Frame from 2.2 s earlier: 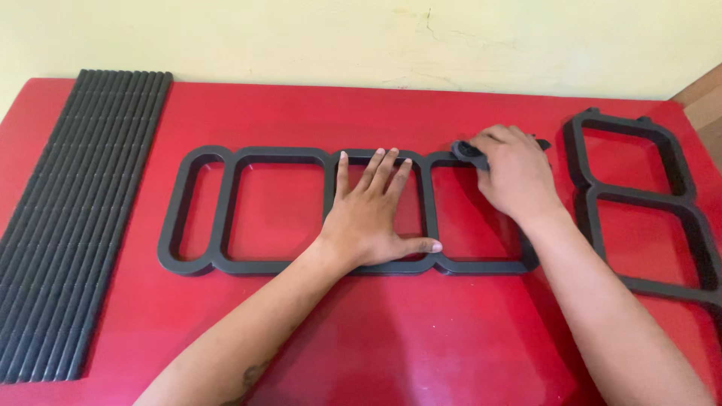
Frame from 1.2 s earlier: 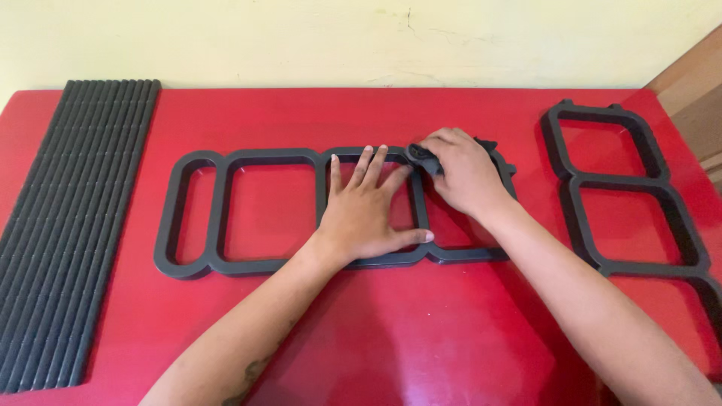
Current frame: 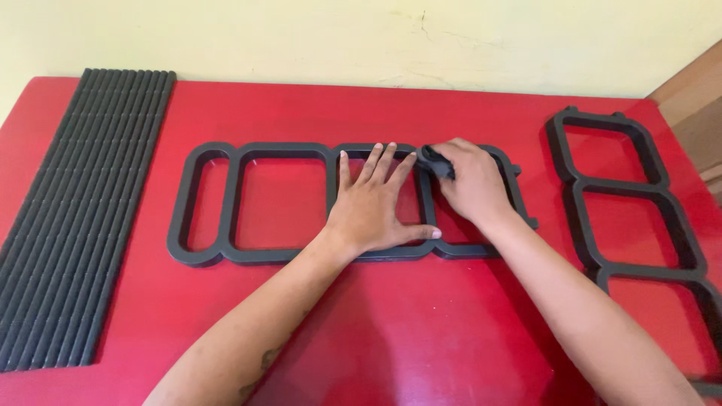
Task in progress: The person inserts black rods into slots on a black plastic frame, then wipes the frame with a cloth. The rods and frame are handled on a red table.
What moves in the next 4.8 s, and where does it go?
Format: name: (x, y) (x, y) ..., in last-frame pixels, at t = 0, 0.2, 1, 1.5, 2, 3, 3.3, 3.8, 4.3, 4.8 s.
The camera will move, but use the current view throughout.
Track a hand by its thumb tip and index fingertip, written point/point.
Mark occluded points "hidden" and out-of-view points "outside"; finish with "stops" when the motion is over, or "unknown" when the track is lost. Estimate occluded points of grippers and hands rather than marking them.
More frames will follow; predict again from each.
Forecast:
dark grey cloth: (442, 164) (443, 174) (463, 137) (495, 159) (512, 156) (511, 185) (535, 215) (526, 172) (549, 207) (550, 223)
left hand: (437, 239)/(407, 151) (437, 237)/(417, 157) (431, 231)/(411, 163) (439, 195)/(435, 146) (443, 201)/(449, 156) (447, 213)/(478, 177) (450, 214)/(487, 180) (451, 214)/(471, 176) (486, 248)/(502, 205) (478, 256)/(489, 233)
right hand: (442, 171)/(428, 150) (441, 179)/(436, 161) (467, 143)/(453, 125) (506, 167)/(485, 149) (519, 163)/(505, 144) (526, 198)/(505, 175) (544, 227)/(528, 205) (523, 180)/(521, 162) (543, 212)/(541, 193) (543, 232)/(543, 211)

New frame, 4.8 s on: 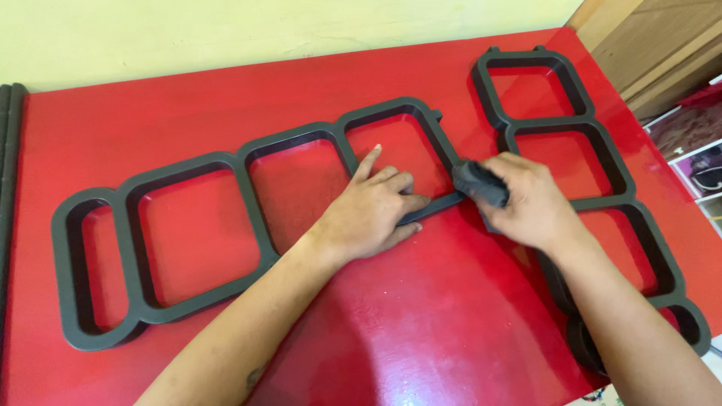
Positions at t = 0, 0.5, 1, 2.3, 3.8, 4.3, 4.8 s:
black plastic ladder-shaped frame: (271, 208) (265, 204) (276, 187) (283, 186) (278, 182) (279, 182) (281, 188)
dark grey cloth: (482, 185) (476, 197) (463, 201) (424, 215) (408, 202) (400, 208) (335, 230)
left hand: (415, 232)/(423, 206) (384, 232)/(409, 208) (393, 223)/(419, 198) (390, 239)/(375, 146) (360, 242)/(366, 151) (310, 246)/(283, 198) (299, 255)/(268, 198)
right hand: (476, 196)/(474, 174) (482, 209)/(466, 187) (466, 215)/(451, 189) (433, 227)/(405, 206) (416, 212)/(384, 193) (412, 216)/(378, 199) (346, 238)/(314, 223)

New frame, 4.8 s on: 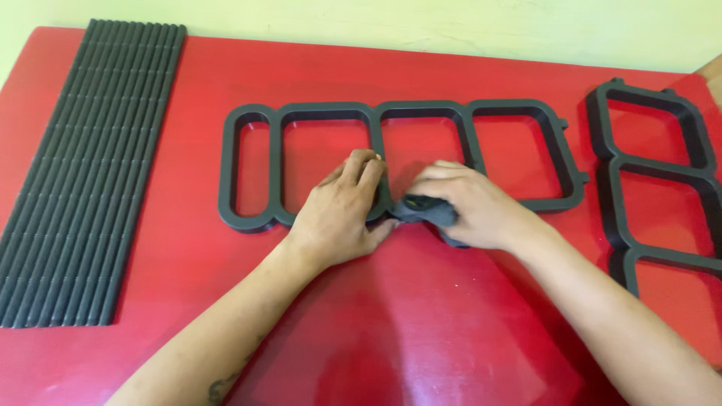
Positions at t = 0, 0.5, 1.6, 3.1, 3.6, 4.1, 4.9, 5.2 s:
black plastic ladder-shaped frame: (395, 161) (396, 162) (390, 161) (419, 157) (405, 162) (407, 170) stops
dark grey cloth: (429, 212) (410, 215) (400, 195) (424, 211) (340, 214) (349, 230) (317, 219) (294, 145)
left hand: (393, 226)/(382, 167) (392, 229)/(371, 193) (388, 230)/(372, 189) (326, 230)/(322, 167) (317, 230)/(312, 147) (292, 240)/(248, 116) (294, 250)/(254, 115) (296, 250)/(262, 119)
right hand: (436, 222)/(411, 201) (413, 225)/(389, 208) (404, 201)/(387, 174) (421, 224)/(407, 201) (350, 225)/(322, 211) (360, 239)/(326, 221) (321, 226)/(292, 208) (301, 147)/(280, 131)

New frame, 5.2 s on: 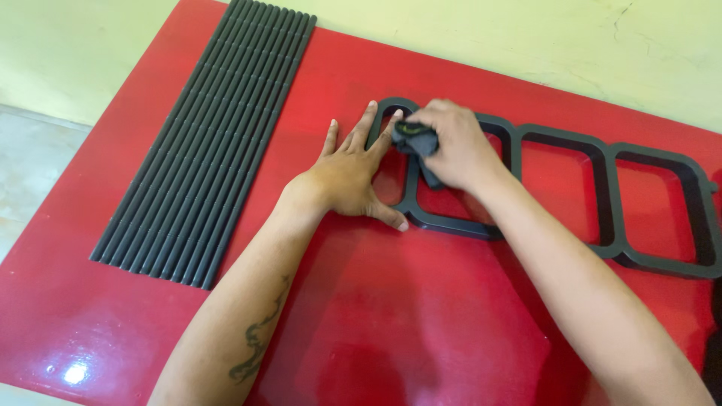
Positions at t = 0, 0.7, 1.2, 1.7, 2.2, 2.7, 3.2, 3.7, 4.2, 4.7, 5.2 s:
black plastic ladder-shaped frame: (535, 184) (548, 186) (547, 194) (546, 194) (538, 186) (536, 186) (532, 187) (531, 191) (532, 195) (535, 196) (527, 194)
dark grey cloth: (416, 140) (392, 110) (402, 109) (405, 124) (401, 205) (383, 119) (394, 120) (385, 191) (387, 205) (403, 145) (424, 126)
left hand: (402, 237)/(398, 110) (391, 188)/(361, 91) (393, 192)/(363, 90) (363, 165)/(374, 117) (359, 144)/(370, 114) (367, 150)/(368, 111) (364, 151)/(368, 111) (363, 148)/(368, 112) (375, 142)/(367, 116) (374, 148)/(372, 103) (372, 155)/(385, 115)
right hand: (422, 144)/(407, 124) (399, 128)/(386, 99) (409, 125)/(393, 94) (411, 141)/(385, 121) (405, 210)/(378, 198) (396, 131)/(393, 107) (398, 136)/(398, 117) (409, 200)/(380, 178) (401, 212)/(382, 194) (412, 147)/(398, 135) (429, 132)/(425, 114)

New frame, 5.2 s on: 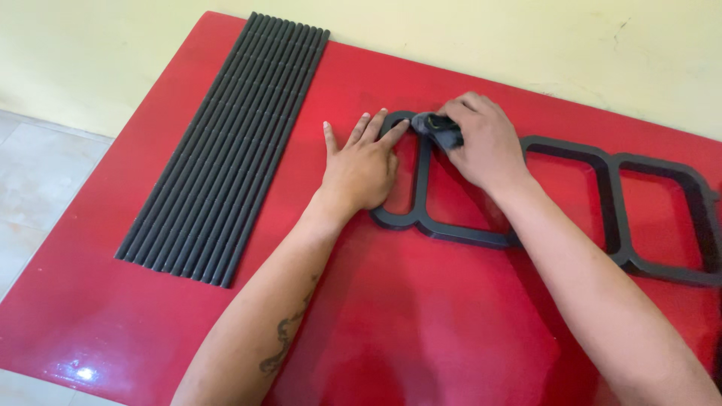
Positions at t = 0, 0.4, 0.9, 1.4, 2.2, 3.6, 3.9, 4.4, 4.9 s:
black plastic ladder-shaped frame: (541, 196) (544, 197) (542, 197) (544, 192) (548, 197) (546, 194) (544, 193) (548, 189) (560, 194)
dark grey cloth: (440, 130) (449, 162) (491, 155) (461, 150) (445, 142) (426, 157) (443, 127) (399, 170) (432, 211)
left hand: (389, 158)/(402, 119) (434, 177)/(434, 125) (430, 178)/(430, 131) (432, 179)/(429, 131) (426, 177)/(421, 131) (397, 149)/(392, 110) (374, 129)/(388, 101) (370, 113)/(392, 92) (434, 145)/(431, 130)
right hand: (445, 136)/(441, 119) (462, 163)/(447, 148) (511, 169)/(499, 152) (473, 150)/(471, 147) (444, 153)/(451, 138) (440, 166)/(417, 142) (451, 145)/(438, 117) (416, 174)/(397, 143) (445, 224)/(424, 198)

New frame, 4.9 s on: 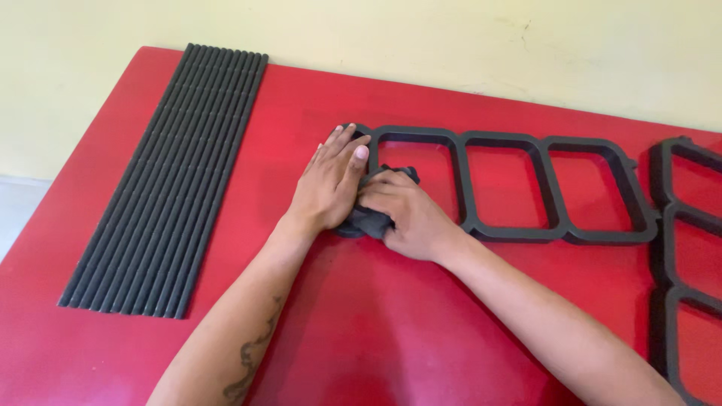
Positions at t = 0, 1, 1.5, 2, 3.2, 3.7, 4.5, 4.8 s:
black plastic ladder-shaped frame: (483, 185) (481, 176) (487, 168) (470, 158) (454, 157) (454, 158) (457, 160) (458, 171)
dark grey cloth: (369, 214) (497, 212) (523, 207) (542, 208) (581, 214) (573, 212) (603, 217) (584, 219)
left hand: (362, 151)/(363, 137) (423, 225)/(416, 208) (476, 245)/(489, 195) (492, 233)/(498, 194) (506, 218)/(497, 194) (505, 219)/(498, 195) (508, 221)/(501, 195) (507, 227)/(513, 205)
right hand: (384, 226)/(359, 203) (496, 243)/(487, 229) (518, 243)/(510, 224) (537, 236)/(530, 212) (541, 231)/(541, 233) (538, 234)/(535, 236) (561, 234)/(558, 224) (547, 232)/(546, 216)

